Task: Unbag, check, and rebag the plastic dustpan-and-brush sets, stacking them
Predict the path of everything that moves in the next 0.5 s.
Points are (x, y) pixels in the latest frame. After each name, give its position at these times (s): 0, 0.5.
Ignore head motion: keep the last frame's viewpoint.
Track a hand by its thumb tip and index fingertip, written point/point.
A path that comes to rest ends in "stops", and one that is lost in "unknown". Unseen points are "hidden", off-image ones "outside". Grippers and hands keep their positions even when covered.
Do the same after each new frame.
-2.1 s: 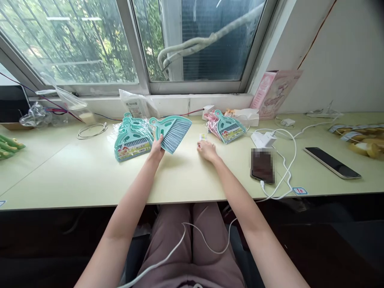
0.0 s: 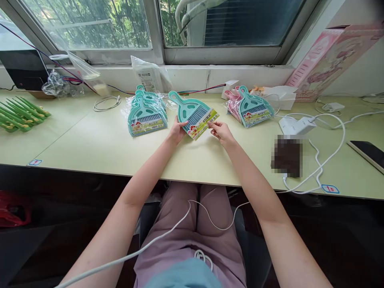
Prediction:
left hand: (189, 121)/(183, 110) (197, 128)/(193, 116)

